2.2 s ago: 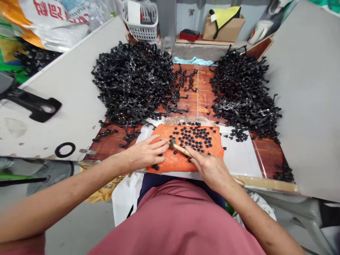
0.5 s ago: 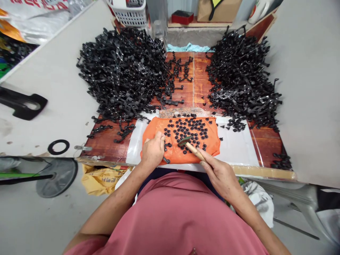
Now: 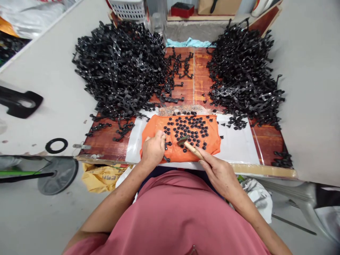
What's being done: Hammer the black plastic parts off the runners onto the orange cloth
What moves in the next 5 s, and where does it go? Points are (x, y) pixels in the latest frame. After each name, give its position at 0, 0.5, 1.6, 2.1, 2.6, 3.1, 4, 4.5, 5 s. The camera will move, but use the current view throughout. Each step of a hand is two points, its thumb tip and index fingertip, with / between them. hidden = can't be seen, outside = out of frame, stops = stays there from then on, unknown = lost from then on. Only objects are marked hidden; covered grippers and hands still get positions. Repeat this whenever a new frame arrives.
wooden-handled hammer with green head: (195, 152) (191, 147) (235, 140) (262, 110) outside (312, 94) (214, 140) (237, 146) (234, 146)
black plastic runner: hidden hidden hidden hidden hidden hidden (167, 135) (160, 135) (161, 137)
right hand: (202, 161)/(196, 148) (198, 158)/(190, 143) (237, 149)/(232, 149) (260, 118)/(263, 117) (319, 96)/(310, 101) (307, 100)/(308, 105) (201, 151)/(198, 151) (226, 150)/(225, 146) (224, 151)/(223, 146)

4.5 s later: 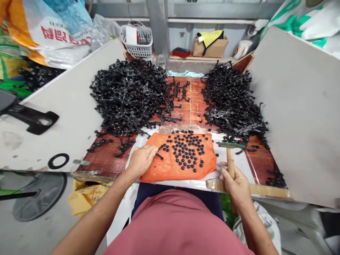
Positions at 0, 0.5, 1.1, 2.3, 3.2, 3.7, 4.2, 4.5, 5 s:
wooden-handled hammer with green head: (231, 164) (228, 164) (200, 155) (195, 154) (177, 144) (181, 140) (209, 175) (205, 189) (206, 189)
black plastic runner: (159, 152) (160, 154) (161, 155) (161, 150) (161, 150) (158, 147) (170, 173) (177, 176) (178, 176)
left hand: (155, 150)/(156, 156) (158, 150)/(157, 156) (159, 150)/(155, 159) (159, 146)/(156, 154) (159, 147)/(156, 154) (156, 144)/(153, 153) (167, 166)/(165, 178) (175, 170)/(171, 180) (176, 170)/(172, 179)
right hand: (221, 168)/(220, 164) (219, 168)/(218, 163) (204, 165)/(199, 152) (201, 163)/(196, 151) (183, 152)/(177, 139) (187, 148)/(182, 136) (215, 188)/(209, 174) (211, 201)/(205, 186) (211, 203)/(205, 186)

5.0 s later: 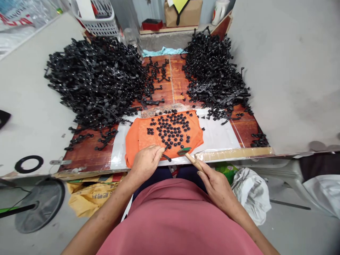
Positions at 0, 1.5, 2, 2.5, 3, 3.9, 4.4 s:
wooden-handled hammer with green head: (194, 162) (191, 147) (189, 149) (181, 152) (191, 150) (187, 159) (181, 141)
black plastic runner: (165, 154) (164, 153) (165, 155) (166, 156) (158, 149) (154, 142) (157, 140)
left hand: (162, 149)/(159, 159) (161, 147)/(154, 157) (162, 149)/(159, 160) (162, 152)/(162, 158) (157, 153)/(159, 153) (156, 142)/(156, 145) (157, 141)/(155, 145)
right hand: (200, 173)/(194, 159) (201, 159)/(194, 142) (198, 161)/(188, 144) (193, 161)/(184, 148) (199, 162)/(193, 146) (196, 169)/(188, 155) (190, 152)/(181, 138)

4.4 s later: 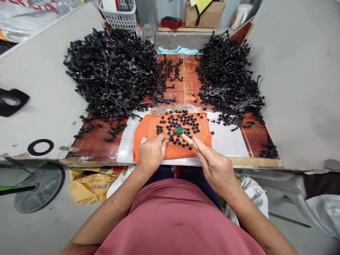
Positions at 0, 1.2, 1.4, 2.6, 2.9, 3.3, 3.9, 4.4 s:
wooden-handled hammer with green head: (191, 143) (186, 140) (183, 143) (190, 151) (206, 149) (189, 145) (206, 148) (200, 166)
black plastic runner: (165, 139) (166, 140) (165, 139) (176, 169) (165, 141) (176, 159) (167, 150) (172, 149)
left hand: (166, 140)/(163, 144) (166, 140)/(163, 144) (164, 140)/(163, 144) (171, 168)/(181, 156) (163, 140)/(167, 140) (179, 150)/(179, 151) (164, 142)/(165, 145) (168, 141)/(169, 143)
right hand: (199, 155)/(192, 139) (194, 151)/(188, 136) (192, 153)/(185, 140) (183, 166)/(181, 156) (199, 159)/(197, 155) (182, 156)/(182, 150) (198, 157)/(196, 157) (202, 174)/(201, 178)

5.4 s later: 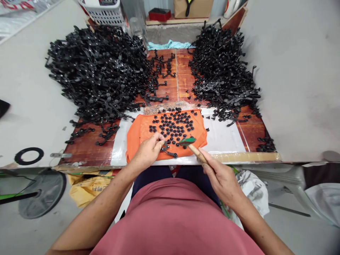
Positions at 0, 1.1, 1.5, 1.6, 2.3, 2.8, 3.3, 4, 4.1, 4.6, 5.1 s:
wooden-handled hammer with green head: (198, 153) (227, 131) (247, 103) (239, 104) (216, 126) (207, 140) (206, 142) (184, 139) (178, 136) (172, 126) (179, 128)
black plastic runner: hidden hidden hidden hidden (200, 152) (136, 142) (144, 140) (146, 140) (146, 139) (138, 132) (144, 133)
right hand: (204, 166)/(199, 151) (224, 138)/(220, 135) (242, 111)/(241, 110) (237, 111)/(238, 111) (207, 140)/(206, 137) (197, 148)/(196, 144) (198, 150)/(198, 148) (187, 146)/(182, 135) (182, 144)/(176, 131) (179, 135)/(173, 121) (186, 136)/(180, 125)

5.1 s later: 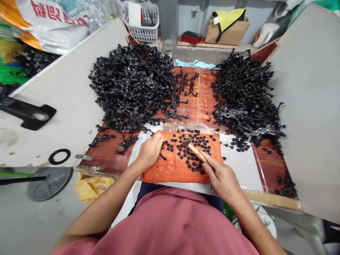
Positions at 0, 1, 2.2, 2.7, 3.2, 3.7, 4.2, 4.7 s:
wooden-handled hammer with green head: (198, 154) (195, 153) (182, 146) (182, 148) (195, 153) (196, 158) stops
black plastic runner: (162, 151) (163, 152) (166, 153) (166, 154) (162, 153) (165, 154) (163, 157) (165, 157)
right hand: (205, 164)/(199, 151) (202, 163)/(196, 150) (191, 156)/(182, 141) (189, 157)/(183, 144) (203, 164)/(197, 148) (204, 168)/(197, 152) (203, 169)/(198, 154) (203, 170)/(197, 156)

